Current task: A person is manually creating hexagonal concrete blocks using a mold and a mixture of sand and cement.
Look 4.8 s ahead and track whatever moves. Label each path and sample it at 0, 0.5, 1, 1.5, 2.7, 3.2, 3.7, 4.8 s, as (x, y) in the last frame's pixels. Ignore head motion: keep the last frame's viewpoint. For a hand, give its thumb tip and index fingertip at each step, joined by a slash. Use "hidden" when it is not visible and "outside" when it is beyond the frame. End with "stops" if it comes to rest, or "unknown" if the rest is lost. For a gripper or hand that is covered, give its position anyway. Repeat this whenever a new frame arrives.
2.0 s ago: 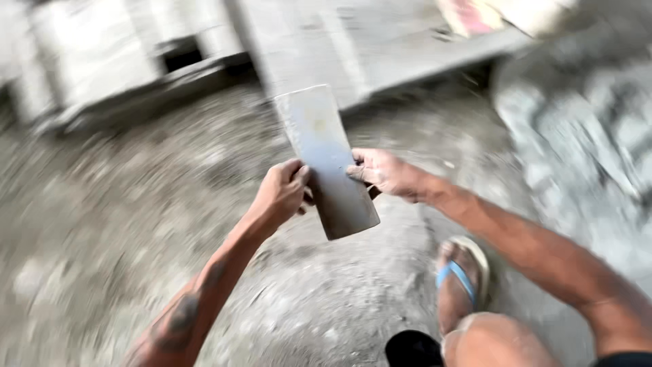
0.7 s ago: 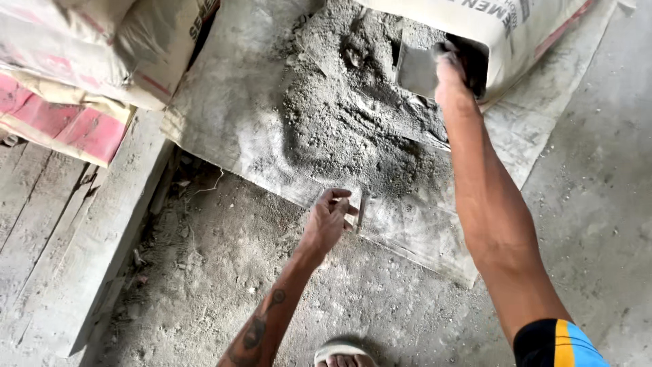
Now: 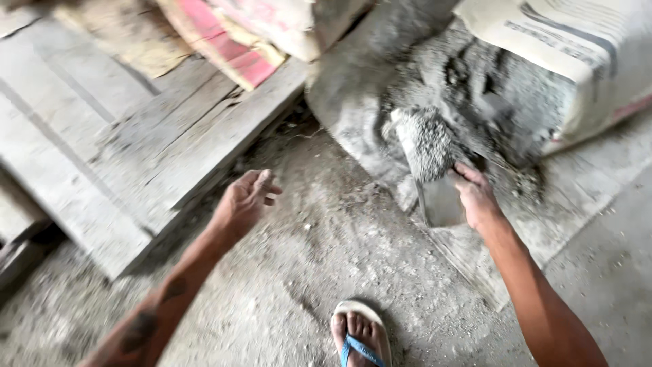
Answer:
rectangular metal trowel: (432, 173) (245, 244) outside outside (429, 138) (455, 93) (462, 99) (359, 186)
left hand: (269, 172)/(274, 180) outside outside outside (222, 206)/(253, 225) (366, 161)/(378, 175) (367, 164)/(378, 169) (80, 284)/(129, 267)
right hand: (444, 170)/(449, 160) (251, 235)/(239, 225) outside outside (431, 146)/(432, 143) (464, 93)/(461, 96) (491, 104)/(486, 100) (374, 178)/(372, 171)

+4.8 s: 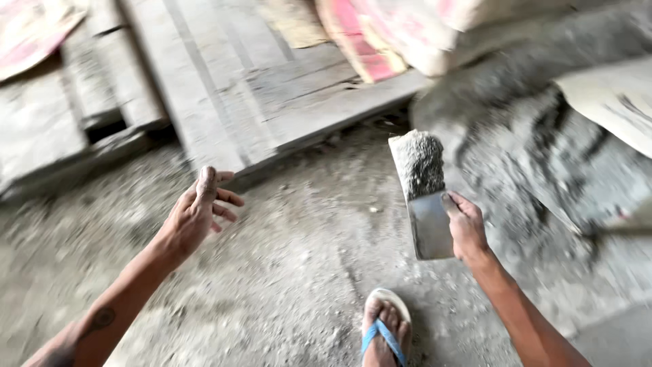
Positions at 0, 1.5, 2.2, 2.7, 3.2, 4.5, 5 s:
rectangular metal trowel: (424, 198) outside outside outside outside outside outside
left hand: (215, 169)/(234, 179) outside outside outside outside outside outside
right hand: (442, 194)/(439, 189) outside outside outside outside outside outside

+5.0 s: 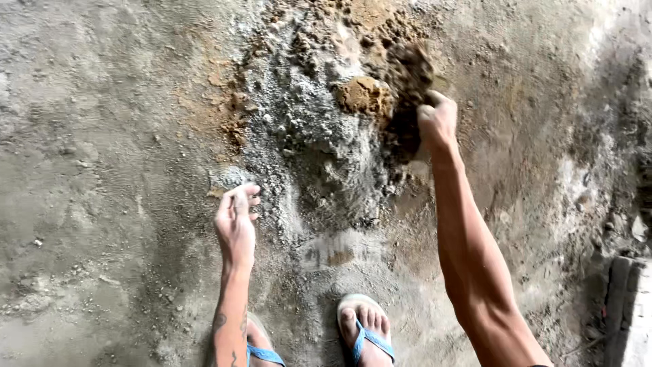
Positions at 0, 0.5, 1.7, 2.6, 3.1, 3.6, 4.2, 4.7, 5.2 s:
rectangular metal trowel: (424, 102) (408, 192) (403, 202) (420, 202) (435, 134) (472, 65) (365, 45) (351, 101) (412, 147)
left hand: (237, 190)/(253, 188) (208, 200)/(225, 193) (285, 150)/(288, 146) (253, 196)/(263, 185) (172, 204)/(194, 185) (232, 153)/(246, 147) (205, 212)/(216, 201) (200, 254)/(211, 236) (175, 274)/(184, 253)
right hand: (420, 113)/(416, 102) (396, 193)/(401, 184) (412, 220)/(412, 210) (419, 210)/(418, 202) (445, 152)/(448, 130) (483, 69)/(482, 61) (377, 56)/(358, 55) (376, 120)/(364, 122) (422, 153)/(416, 147)

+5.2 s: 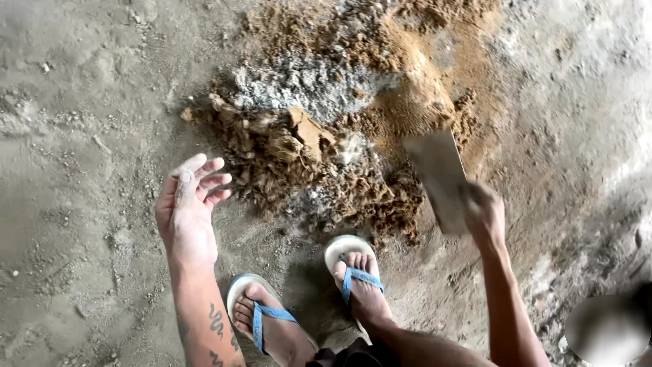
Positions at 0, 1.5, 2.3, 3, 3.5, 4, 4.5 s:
rectangular metal trowel: (440, 181) (395, 180) (326, 168) (455, 133) (422, 133) (389, 147) (359, 144)
left hand: (184, 175)/(200, 160) (227, 176)/(243, 168) (236, 191)/(214, 161) (248, 186)/(231, 132) (175, 210)/(155, 173) (177, 211)/(154, 180) (182, 209)/(160, 177)
right hand: (446, 192)/(442, 183) (388, 175)/(386, 173) (322, 176)/(321, 175) (460, 142)/(456, 131) (428, 142)/(412, 126) (396, 157)/(382, 140) (369, 160)/(364, 151)

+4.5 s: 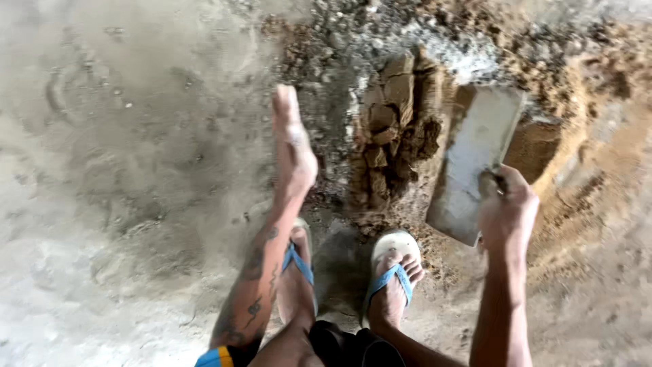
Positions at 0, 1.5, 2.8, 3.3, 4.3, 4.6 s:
rectangular metal trowel: (475, 163) (621, 182) (552, 42) (433, 93) (430, 160) (452, 106)
left hand: (294, 131)/(288, 93) (238, 137)/(252, 98) (251, 136)/(254, 99) (240, 137)/(248, 103) (235, 146)/(243, 107) (259, 116)/(257, 72)
right hand: (476, 183)/(475, 172) (615, 187)/(607, 186) (556, 46)/(551, 46) (495, 117)/(479, 107) (423, 176)/(422, 162) (485, 117)/(475, 112)

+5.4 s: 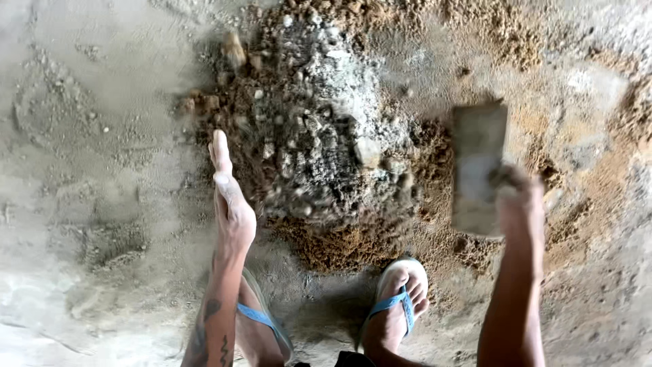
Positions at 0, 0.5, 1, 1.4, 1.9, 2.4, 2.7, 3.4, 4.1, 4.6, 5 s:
rectangular metal trowel: (478, 169) (405, 177) (370, 178) (385, 78) (425, 208) (410, 221) (371, 258) (386, 146) (402, 133) (341, 41) (262, 116)
left hand: (216, 173)/(215, 134) (193, 200)/(196, 149) (198, 176)/(206, 135) (167, 180)/(176, 142) (154, 196)/(168, 153) (133, 206)/(152, 157) (126, 207)/(149, 155) (113, 219)/(135, 168) (108, 216)/(135, 165) (64, 214)/(105, 164) (115, 198)/(141, 153)
right hand: (474, 178)/(467, 165) (422, 208)/(417, 193) (380, 209)/(368, 194) (402, 88)/(400, 74) (429, 202)/(422, 195) (402, 242)/(406, 230) (378, 266)/(384, 251) (398, 162)/(395, 149) (429, 139)/(429, 123) (349, 45)/(336, 23) (324, 122)/(298, 114)

